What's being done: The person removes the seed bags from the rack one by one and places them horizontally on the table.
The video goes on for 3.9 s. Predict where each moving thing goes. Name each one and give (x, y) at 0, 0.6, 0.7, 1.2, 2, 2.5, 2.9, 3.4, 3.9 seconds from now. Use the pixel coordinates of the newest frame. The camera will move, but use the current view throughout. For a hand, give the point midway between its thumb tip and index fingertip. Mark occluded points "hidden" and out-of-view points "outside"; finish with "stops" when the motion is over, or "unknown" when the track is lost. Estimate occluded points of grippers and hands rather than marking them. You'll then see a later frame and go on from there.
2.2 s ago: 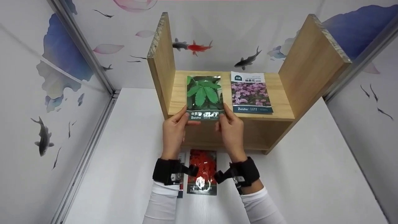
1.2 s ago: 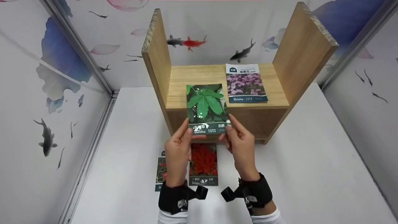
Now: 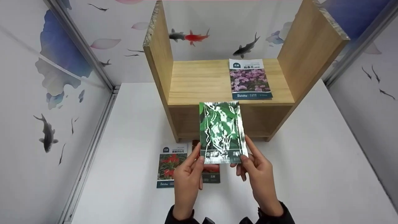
green leaf seed bag: (223, 133) (242, 135) (242, 136) (242, 139) (239, 151) (239, 159) (239, 161) stops
left hand: (205, 149) (222, 152) (223, 152) (227, 157) (227, 167) (229, 175) (229, 178) stops
right hand: (247, 145) (264, 150) (265, 151) (263, 154) (257, 164) (255, 172) (254, 175) (252, 174) (251, 175)

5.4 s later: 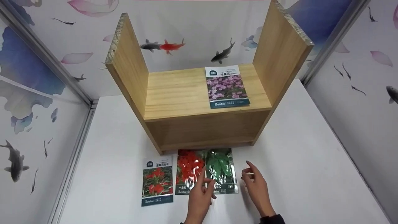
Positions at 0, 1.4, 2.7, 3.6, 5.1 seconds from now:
pink flower seed bag: (226, 86) (226, 86) (226, 87) (225, 87) (226, 115)
left hand: (213, 172) (205, 122) (215, 103) (214, 103) (209, 129)
right hand: (247, 166) (259, 115) (249, 96) (245, 98) (248, 127)

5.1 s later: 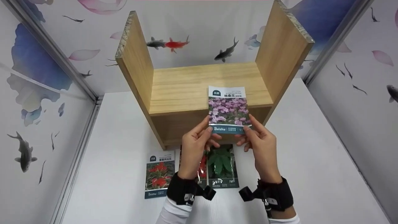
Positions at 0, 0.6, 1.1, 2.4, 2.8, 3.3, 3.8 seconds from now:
pink flower seed bag: (229, 111) (238, 121) (242, 129) (254, 147) (254, 157) (254, 167) (255, 168)
left hand: (213, 123) (219, 136) (225, 147) (241, 164) (242, 171) (246, 180) (247, 181)
right hand: (250, 121) (261, 132) (266, 143) (275, 160) (274, 170) (273, 178) (273, 179)

